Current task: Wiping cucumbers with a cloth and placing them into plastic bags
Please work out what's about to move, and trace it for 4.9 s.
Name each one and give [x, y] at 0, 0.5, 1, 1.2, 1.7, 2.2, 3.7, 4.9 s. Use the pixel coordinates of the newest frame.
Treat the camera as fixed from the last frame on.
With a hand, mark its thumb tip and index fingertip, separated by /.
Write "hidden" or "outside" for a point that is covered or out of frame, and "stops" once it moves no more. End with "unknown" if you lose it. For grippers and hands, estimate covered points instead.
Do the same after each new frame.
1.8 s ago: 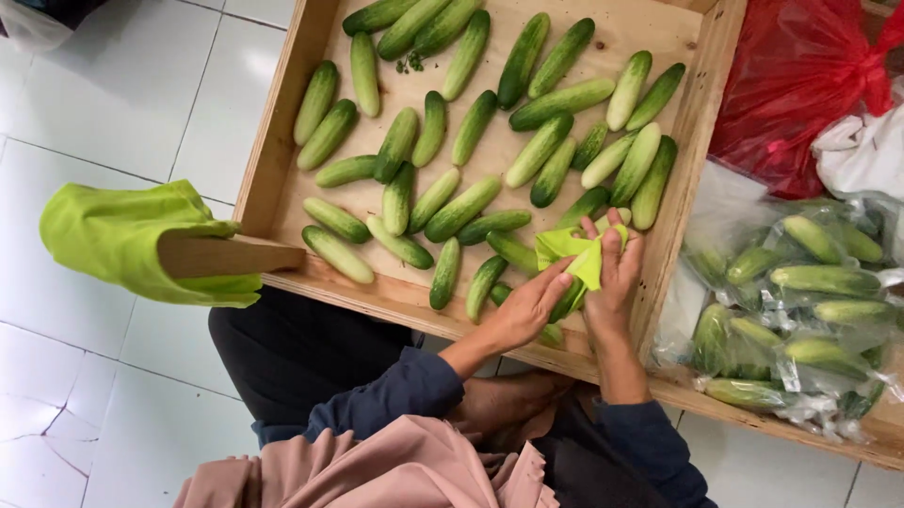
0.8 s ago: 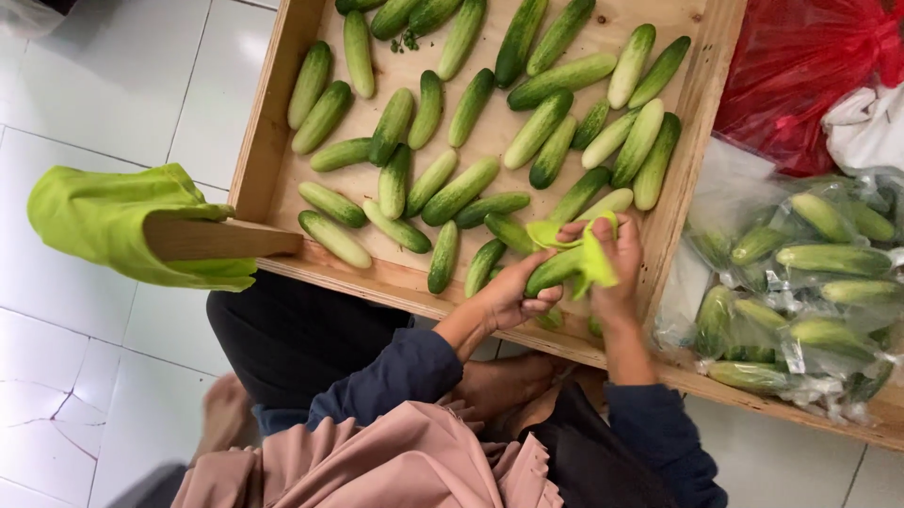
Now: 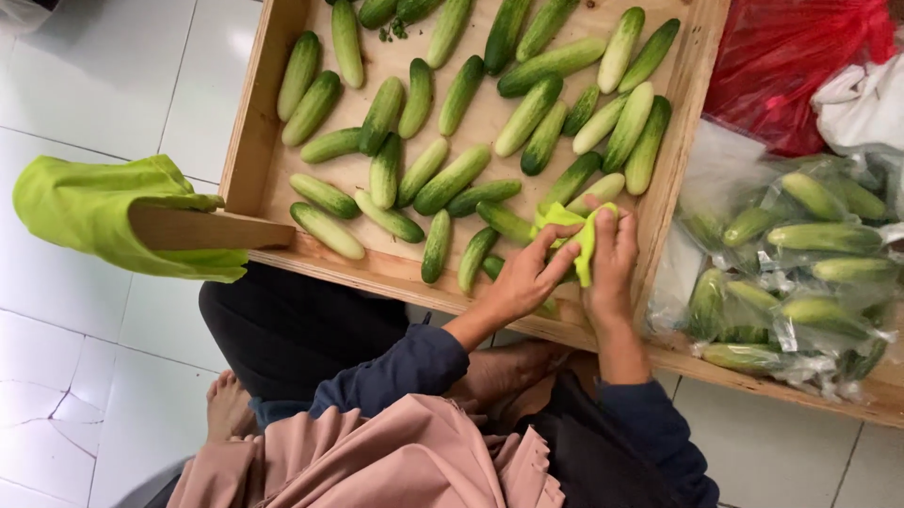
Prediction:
small lime green wiping cloth: [576, 236] [545, 227] [555, 228] [539, 245] [555, 235] [585, 228] [594, 278] [562, 243]
green cucumber: [565, 258] [549, 246] [549, 260] [553, 230] [557, 242] [570, 252] [570, 265] hidden
left hand: [578, 247]/[585, 228] [528, 214]/[555, 208] [558, 239]/[557, 220] [531, 215]/[547, 212] [547, 222]/[574, 213] [581, 269]/[582, 229] [584, 286]/[581, 220] [552, 219]/[574, 212]
right hand: [602, 207]/[595, 203] [540, 241]/[565, 203] [570, 220]/[585, 196] [542, 244]/[548, 232] [559, 231]/[584, 199] [593, 214]/[592, 198] [602, 237]/[599, 249] [569, 225]/[583, 188]

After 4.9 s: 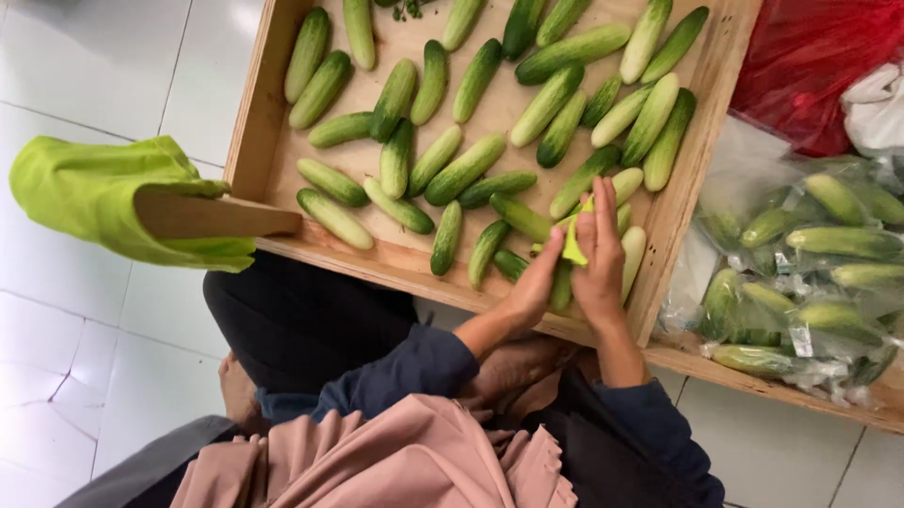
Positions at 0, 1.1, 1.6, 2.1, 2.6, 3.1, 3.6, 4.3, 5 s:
small lime green wiping cloth: [573, 237] [584, 237] [589, 237] [576, 231] [595, 235] [570, 242] [627, 231] [625, 220] [622, 244]
green cucumber: hidden hidden [589, 264] [570, 261] [594, 262] [585, 258] [575, 254] [582, 256] [569, 266]
left hand: [564, 212]/[585, 205] [568, 275]/[571, 234] [587, 288]/[596, 247] [572, 279]/[577, 248] [579, 280]/[573, 238] [575, 286]/[581, 248] [576, 287]/[568, 239] [568, 285]/[564, 238] [555, 282]/[564, 262]
right hand: [582, 218]/[598, 180] [573, 232]/[616, 201] [639, 212]/[642, 196] [593, 221]/[604, 197] [661, 208]/[627, 213] [579, 218]/[579, 204] [676, 219]/[663, 202] [681, 195]/[659, 191] [703, 220]/[674, 239]

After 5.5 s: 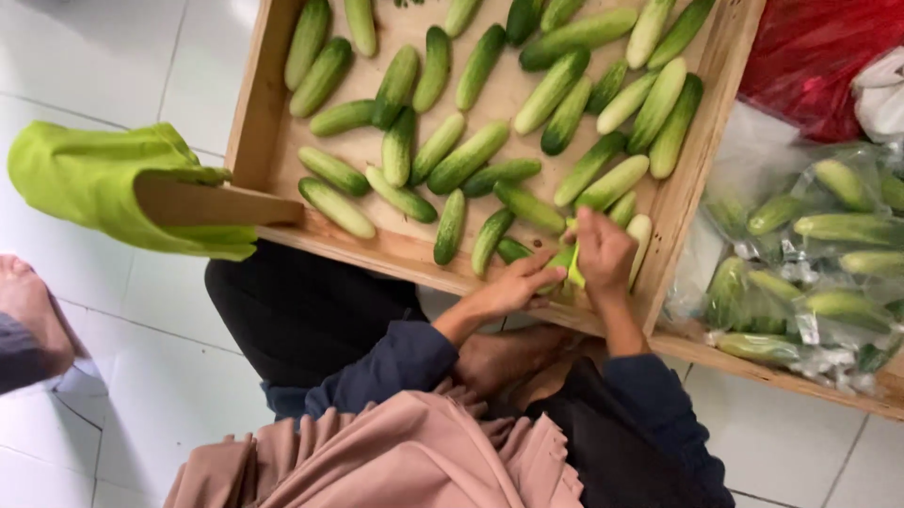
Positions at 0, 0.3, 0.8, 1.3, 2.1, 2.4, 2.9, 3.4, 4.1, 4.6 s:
small lime green wiping cloth: [575, 264] [597, 247] [599, 253] [545, 242] [581, 205] [591, 235] [579, 216] [578, 252] [573, 234] [562, 230]
green cucumber: [559, 262] [571, 252] [543, 240] [550, 245] [561, 253] [549, 237] [569, 263] [552, 263] hidden hidden
left hand: [570, 272]/[566, 258] [585, 266]/[587, 231] [529, 218]/[553, 232] [537, 214]/[551, 211] [563, 244]/[573, 223] [542, 223]/[555, 221] [560, 241]/[579, 278] [557, 244]/[567, 262] [575, 273]/[585, 227] [567, 274]/[571, 234]
right hand: [581, 209]/[568, 236] [633, 206]/[597, 223] [618, 231]/[619, 206] [532, 235]/[554, 200] [591, 189]/[588, 172] [589, 227]/[605, 197] [610, 195]/[611, 164] [606, 228]/[588, 210] [602, 205]/[595, 186] [541, 234]/[587, 194]

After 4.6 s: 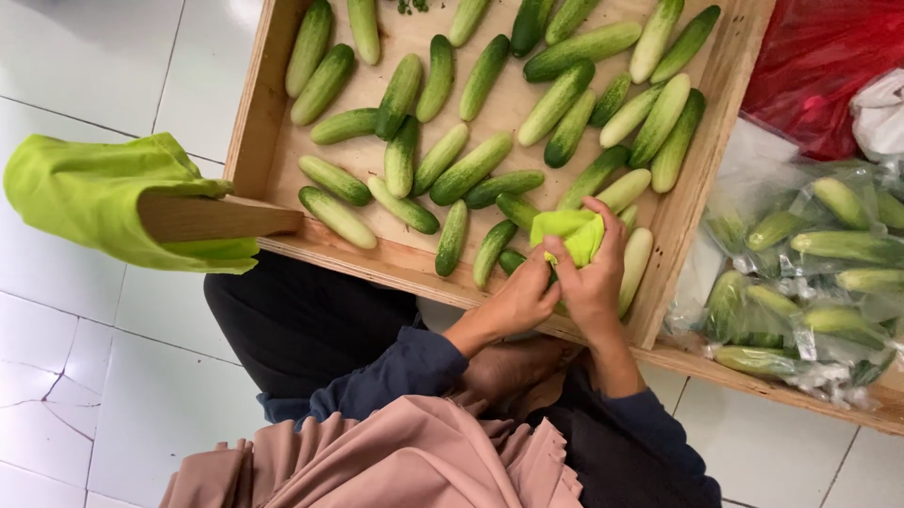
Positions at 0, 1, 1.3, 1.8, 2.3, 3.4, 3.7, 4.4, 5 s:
small lime green wiping cloth: [568, 234] [577, 281] [597, 295] [587, 292] stops
green cucumber: hidden [563, 280] [579, 273] [616, 255] [751, 326] [729, 333] [740, 329] [710, 310] [730, 327]
left hand: [572, 279]/[576, 238] [553, 303]/[564, 270] [569, 294]/[565, 271] [625, 273]/[597, 257] [676, 325]/[680, 320] [680, 304]/[674, 289] [678, 315]/[679, 291] [671, 300]/[672, 301] [678, 312]/[663, 300]
right hand: [547, 238]/[594, 199] [580, 239]/[582, 268] [640, 251]/[602, 266] [614, 296]/[638, 260] [718, 325]/[746, 325] [701, 335]/[729, 333] [710, 330]/[738, 328] [681, 311]/[724, 302] [690, 319]/[737, 315]

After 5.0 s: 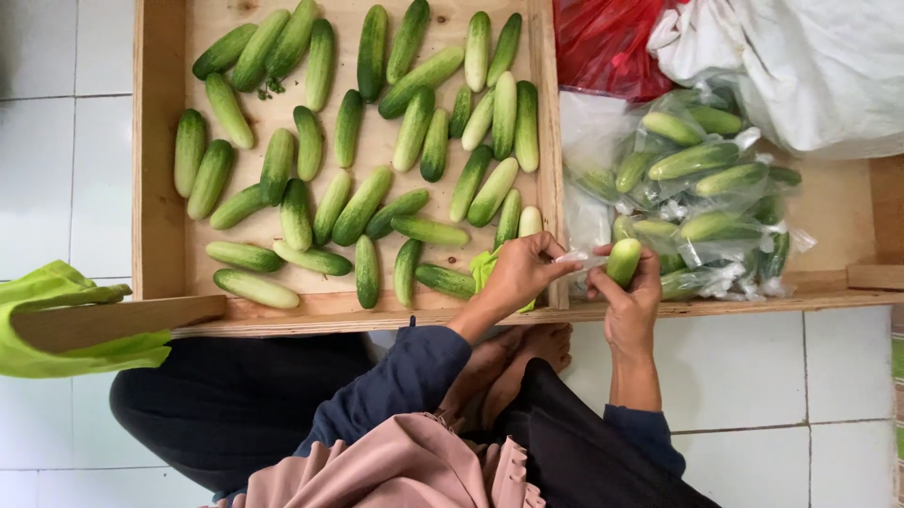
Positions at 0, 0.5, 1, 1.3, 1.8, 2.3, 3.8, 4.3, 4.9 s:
green cucumber: [621, 262] [630, 263] [664, 246] [637, 225] [522, 234] [505, 178] [479, 162] [461, 206] [477, 190]
clear plastic bag: [581, 261] [555, 245] [515, 243] [470, 240] [439, 256] [446, 212] [472, 198] [462, 190] [480, 160]
left hand: [577, 266]/[563, 261] [519, 204]/[499, 213] [406, 176]/[427, 203] [361, 192]/[380, 201] [427, 290]/[435, 186] [440, 239]/[424, 231] [454, 163]/[462, 171] [437, 138]/[449, 148] [432, 105]/[450, 116]
right hand: [589, 269]/[622, 250] [619, 282]/[643, 258] [640, 248]/[638, 232] [582, 238]/[607, 222] [471, 266]/[481, 240] [463, 215]/[474, 189] [498, 172]/[465, 144] [457, 186]/[440, 135] [461, 221]/[475, 224]

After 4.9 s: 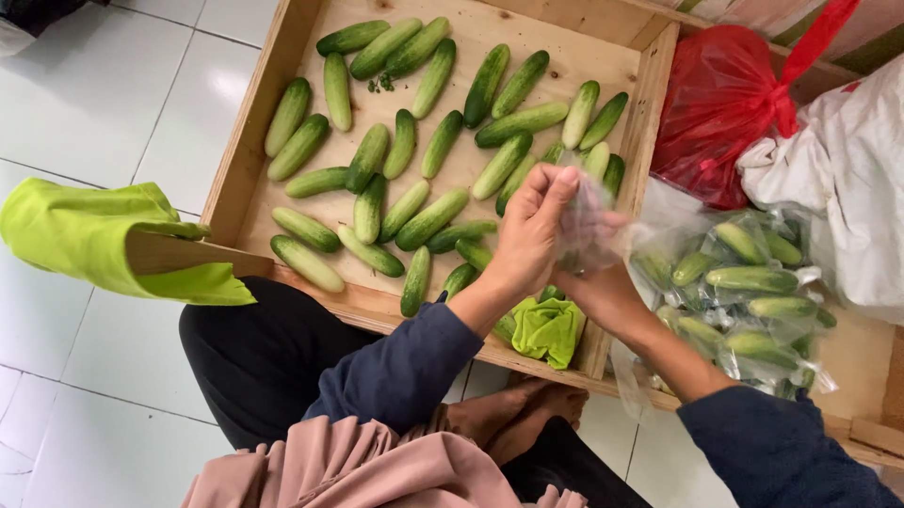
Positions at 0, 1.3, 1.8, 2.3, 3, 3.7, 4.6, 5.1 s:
green cucumber: [572, 251] [561, 265] [551, 265] [553, 272] [519, 307] [486, 306] [482, 302] [488, 308]
clear plastic bag: [585, 226] [591, 195] [582, 202] [586, 218] [563, 241] [549, 255] [535, 234] [536, 232]
left hand: [572, 169]/[581, 183] [561, 299]/[577, 270] [558, 311]/[551, 298] [575, 312]/[575, 295] [547, 299]/[564, 277] [532, 300]/[534, 302] [529, 282]/[533, 282] [533, 282]/[535, 298]
right hand: [538, 271]/[547, 277] [587, 239]/[592, 224] [583, 249]/[585, 238] [559, 266]/[562, 250] [594, 228]/[595, 225] [606, 226]/[597, 206] [551, 246]/[554, 226] [579, 180]/[584, 175]

